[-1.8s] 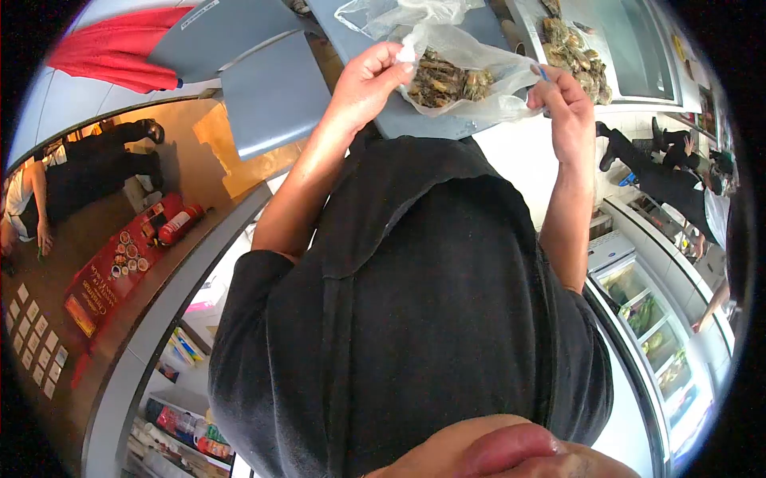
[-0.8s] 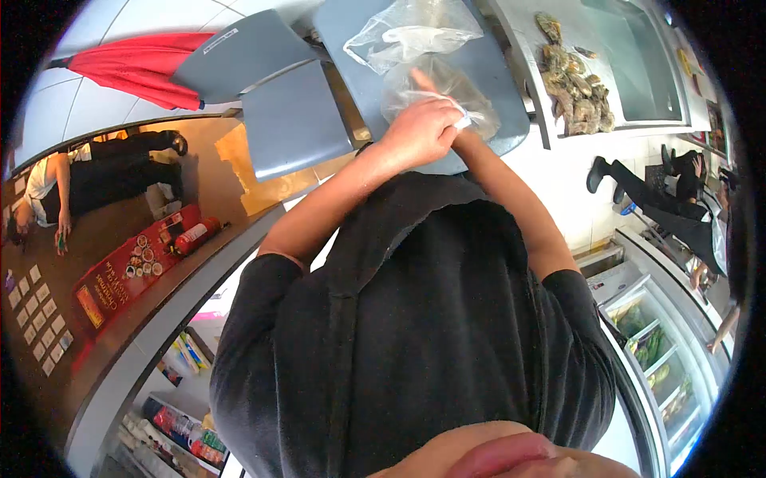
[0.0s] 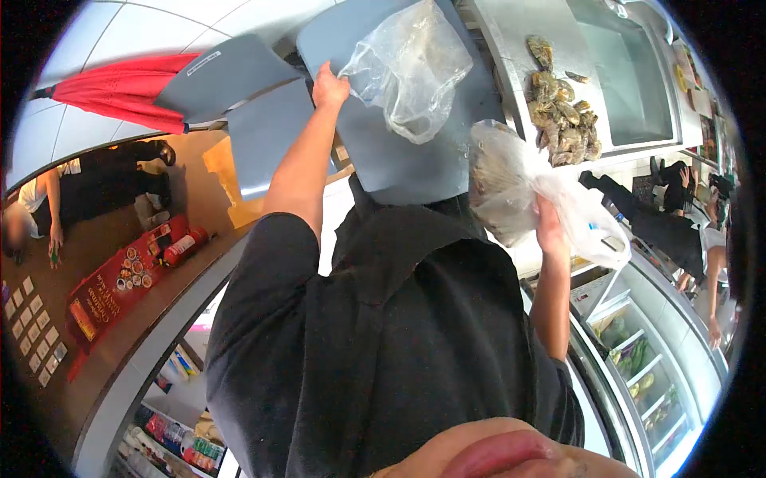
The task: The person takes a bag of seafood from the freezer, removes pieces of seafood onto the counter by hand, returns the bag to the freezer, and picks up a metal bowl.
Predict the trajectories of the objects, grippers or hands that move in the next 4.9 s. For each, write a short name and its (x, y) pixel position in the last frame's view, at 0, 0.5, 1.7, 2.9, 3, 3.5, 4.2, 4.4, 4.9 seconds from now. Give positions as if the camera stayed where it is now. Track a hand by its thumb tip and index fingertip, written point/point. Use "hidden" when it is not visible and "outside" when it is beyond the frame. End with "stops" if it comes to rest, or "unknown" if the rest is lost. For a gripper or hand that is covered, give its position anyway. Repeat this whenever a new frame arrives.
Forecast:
translucent plastic bag of seafood: (521, 185) (490, 154) (455, 77) (409, 137) (412, 144) (437, 144) (413, 127) stops
clear plastic bag with blue print: (407, 69) (409, 57) (411, 106) (397, 139) (402, 144) (427, 158) (403, 139) (407, 141) (407, 157)
left hand: (347, 77)/(330, 67) (360, 64)/(365, 63) (369, 164)/(374, 160) (354, 134)/(360, 131) (336, 136)/(344, 129) (361, 139)/(369, 126) (326, 137)/(332, 126) (325, 143)/(332, 127) (338, 157)/(349, 133)
right hand: (537, 193)/(532, 184) (519, 153)/(511, 140) (521, 5)/outside (445, 109)/(446, 88) (485, 112)/(487, 99) (448, 161)/(437, 152) (431, 151)/(426, 148) (443, 156)/(443, 155) (411, 134)/(418, 123)

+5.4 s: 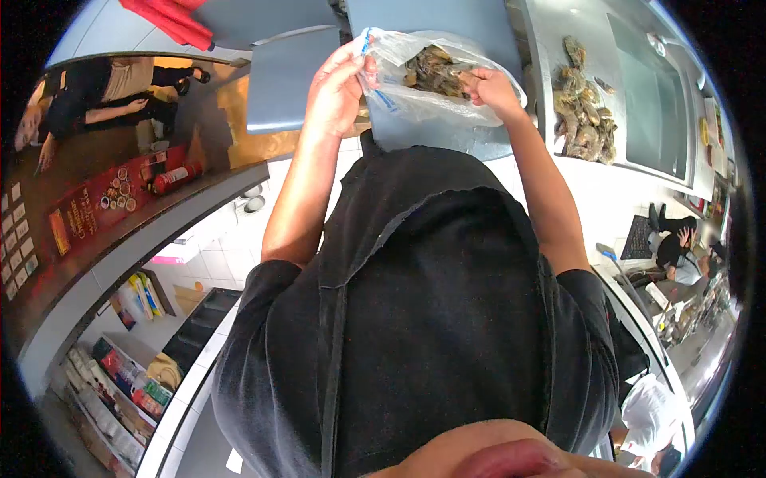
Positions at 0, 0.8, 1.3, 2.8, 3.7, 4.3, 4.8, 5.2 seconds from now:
translucent plastic bag of seafood: (440, 76) (443, 79) (447, 79) (460, 87) (479, 88) (487, 95) (496, 98) (468, 92)
clear plastic bag with blue print: (431, 91) (437, 96) (438, 95) (453, 96) (467, 96) (475, 103) (485, 106) (458, 103)
brown seafood piece: hidden hidden hidden (460, 88) (543, 84) (617, 139) (633, 149) hidden
left hand: (358, 59)/(370, 41) (367, 68)/(380, 49) (379, 63)/(385, 41) (416, 74)/(423, 56) (420, 72)/(425, 50) (419, 76)/(426, 53) (422, 78)/(426, 55) (391, 74)/(395, 56)
right hand: (466, 78)/(464, 82) (445, 87)/(453, 83) (481, 75)/(491, 76) (459, 99)/(466, 85) (554, 92)/(558, 90) (628, 130)/(627, 133) (528, 91)/(529, 82) (461, 117)/(463, 94)

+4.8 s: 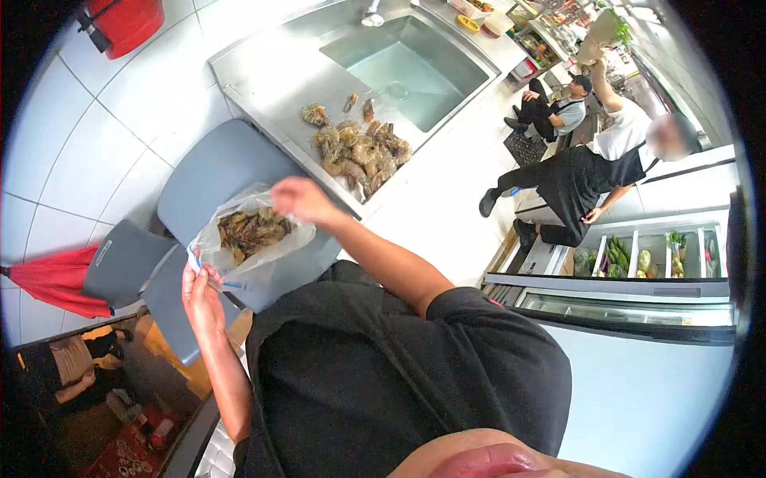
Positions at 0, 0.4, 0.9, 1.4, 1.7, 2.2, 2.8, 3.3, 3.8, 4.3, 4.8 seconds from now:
translucent plastic bag of seafood: (255, 234) (240, 247) (236, 240) (227, 246) (229, 243) (230, 240) (228, 244) (240, 233) (233, 241) (236, 229) (226, 246)
clear plastic bag with blue print: (254, 246) (241, 260) (228, 264) (232, 258) (233, 255) (233, 252) (230, 256) (240, 245) (236, 251) (240, 241) (219, 269)
brown seafood piece: hidden hidden hidden hidden (255, 209) (258, 192) (254, 200) (333, 123) (332, 143) (312, 151) (312, 151)
left hand: (204, 271)/(198, 252) (194, 280)/(190, 265) (181, 272)/(179, 260) (187, 253)/(187, 242) (188, 251)/(188, 240) (185, 245)/(184, 233) (185, 245)/(182, 234) (186, 251)/(183, 238) (189, 249)/(187, 238) (181, 264)/(177, 252) (182, 272)/(176, 256)
right hand: (280, 198)/(278, 190) (275, 253)/(266, 235) (241, 205)/(243, 196) (260, 206)/(262, 201) (259, 214)/(256, 207) (259, 191)/(261, 178) (261, 197)/(259, 193) (337, 123)/(334, 122) (330, 149)/(334, 141) (249, 198)/(245, 173) (261, 225)/(249, 206)

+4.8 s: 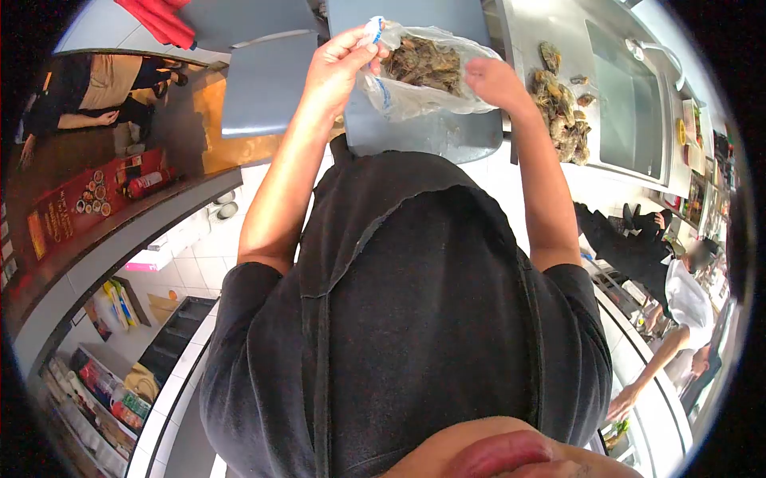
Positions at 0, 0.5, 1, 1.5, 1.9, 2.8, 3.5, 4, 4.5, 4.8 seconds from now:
translucent plastic bag of seafood: (429, 69) (429, 62) (420, 82) (425, 84) (436, 86) (440, 89) (446, 93) (452, 91) (437, 88) (429, 89)
clear plastic bag with blue print: (421, 81) (421, 74) (414, 92) (418, 95) (429, 97) (432, 98) (438, 101) (441, 100) (429, 97) (420, 99)
brown seafood piece: hidden hidden hidden (447, 93) (436, 86) (490, 89) (580, 139) stops
brown seafood piece: hidden hidden hidden hidden hidden hidden hidden hidden (399, 69) (420, 84)
left hand: (379, 48)/(385, 30) (359, 41)/(364, 24) (365, 64)/(370, 45) (360, 77)/(367, 58) (382, 84)/(390, 66) (378, 77)/(381, 59) (380, 76)/(388, 58) (378, 80)/(383, 62) (361, 84)/(366, 70) (358, 72)/(364, 58)
right hand: (464, 86)/(465, 61) (465, 91)/(460, 87) (435, 97)/(427, 87) (460, 103)/(455, 97) (439, 105)/(437, 90) (487, 99)/(487, 89) (581, 133)/(593, 136) (398, 95)/(392, 89) (394, 98)/(391, 91) (420, 89)/(414, 78)

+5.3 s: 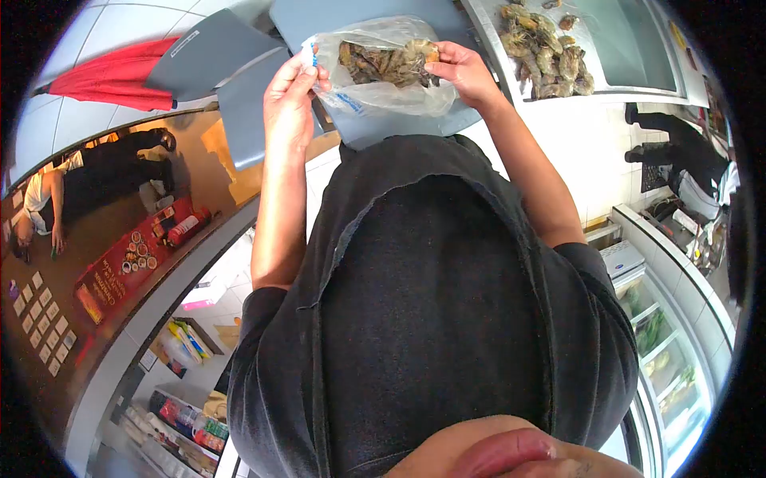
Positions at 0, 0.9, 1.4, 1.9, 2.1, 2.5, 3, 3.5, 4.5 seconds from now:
translucent plastic bag of seafood: (383, 67) (392, 71) (378, 67) (358, 71) (355, 75) (367, 79) (363, 80) (363, 75) (378, 72)
clear plastic bag with blue print: (377, 79) (388, 83) (376, 80) (356, 84) (353, 87) (364, 92) (360, 93) (360, 88) (372, 84)
brown seafood piece: (420, 59) (558, 46) (557, 26) stops
brown seafood piece: hidden hidden hidden hidden hidden hidden hidden (355, 63) (439, 59)
left hand: (313, 68)/(315, 51) (333, 79)/(337, 62) (315, 75)/(316, 58) (270, 91)/(269, 74) (291, 91)/(292, 73) (312, 86)/(313, 68) (297, 95)/(294, 76) (294, 91)/(292, 73) (308, 77)/(308, 58)
right hand: (426, 66)/(423, 48) (560, 44)/(567, 41) (424, 63)/(433, 52) (429, 20)/(424, 10) (400, 36)/(389, 17) (417, 88)/(416, 87) (393, 64)/(378, 53) (370, 68)/(363, 53) (454, 54)/(445, 52)

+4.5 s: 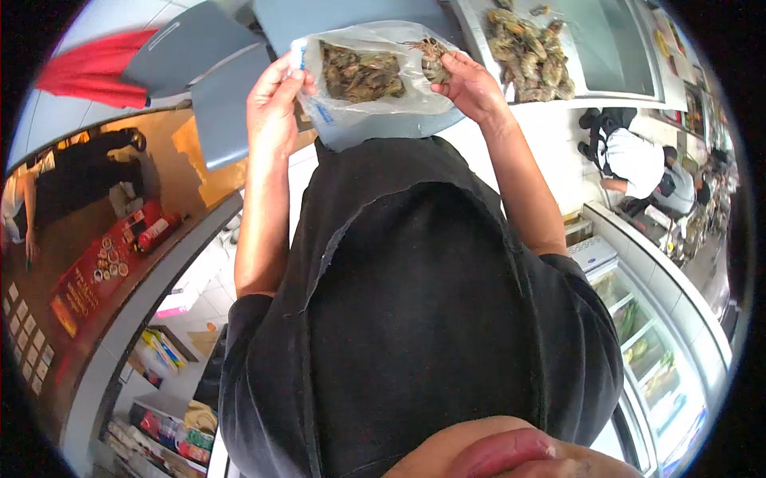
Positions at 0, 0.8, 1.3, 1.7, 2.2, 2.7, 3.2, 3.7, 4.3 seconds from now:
translucent plastic bag of seafood: (373, 72) (369, 76) (352, 73) (331, 75) (305, 77) (323, 74) (352, 77) (358, 77) (347, 80)
clear plastic bag with blue print: (366, 84) (364, 88) (349, 86) (327, 89) (304, 92) (321, 87) (345, 86) (351, 86) (345, 91)
brown seafood piece: (434, 62) (554, 65) (524, 50) (524, 50) hidden hidden hidden hidden hidden
brown seafood piece: hidden hidden hidden hidden (320, 75) (384, 51) (546, 72) (527, 43) (515, 44)
left hand: (299, 73)/(300, 53) (298, 70)/(296, 50) (272, 82)/(270, 62) (266, 89)/(264, 69) (258, 101)/(256, 81) (265, 76)/(263, 56) (282, 75)/(279, 55) (286, 84)/(279, 64) (285, 89)/(274, 65)
right hand: (448, 57)/(437, 54) (550, 57)/(565, 56) (423, 35)/(423, 15) (334, 70)/(335, 64) (319, 66)/(315, 55) (393, 56)/(391, 44) (547, 75)/(551, 70) (525, 46)/(533, 47) (399, 59)/(414, 33)

